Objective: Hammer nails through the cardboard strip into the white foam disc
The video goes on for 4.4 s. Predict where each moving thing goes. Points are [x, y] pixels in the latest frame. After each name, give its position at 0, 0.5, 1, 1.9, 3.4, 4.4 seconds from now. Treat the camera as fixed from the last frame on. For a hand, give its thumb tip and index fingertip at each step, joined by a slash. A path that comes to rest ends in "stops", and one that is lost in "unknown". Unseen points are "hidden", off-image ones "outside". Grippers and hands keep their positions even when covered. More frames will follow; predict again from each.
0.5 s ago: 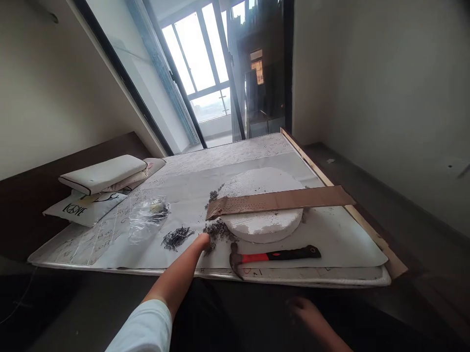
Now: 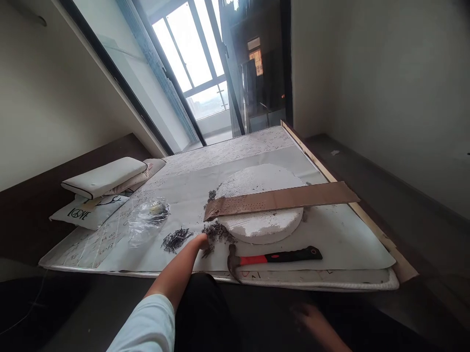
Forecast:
red and black claw hammer: [270, 258] [270, 258] [267, 257] [269, 261] [300, 225] [264, 204]
single metal nail: hidden hidden [233, 201] [224, 201] [239, 198] [243, 201]
right hand: [293, 311]/[290, 313] [296, 325]/[292, 319] [299, 266]/[288, 257] [287, 272]/[275, 260] [293, 249]/[311, 264] [255, 215]/[267, 216]

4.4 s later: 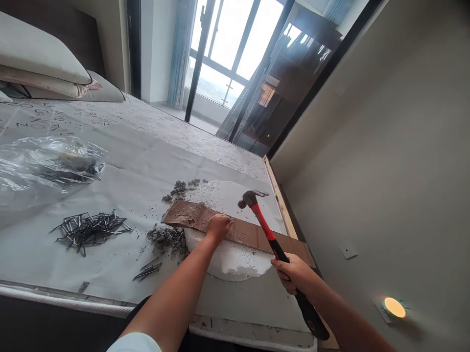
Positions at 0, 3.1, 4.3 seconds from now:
red and black claw hammer: [276, 248] [280, 332] hidden
right hand: [267, 260]/[279, 266] outside unknown

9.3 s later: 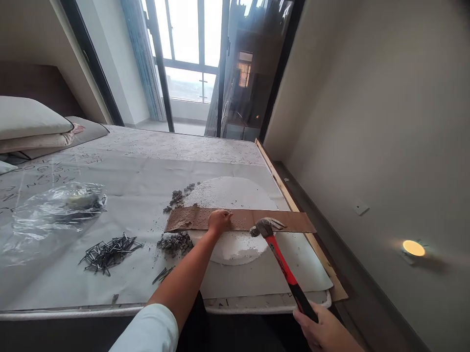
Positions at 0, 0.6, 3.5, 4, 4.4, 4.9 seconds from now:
red and black claw hammer: hidden [261, 236] hidden hidden hidden [274, 233]

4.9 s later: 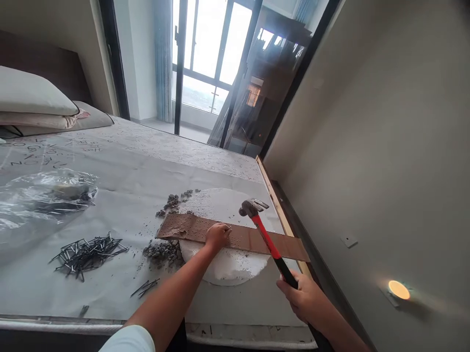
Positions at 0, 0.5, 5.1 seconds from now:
red and black claw hammer: [277, 257] [269, 254] [283, 276]
right hand: [272, 279]/[283, 288] [260, 273]/[270, 280] [282, 297]/[288, 306]

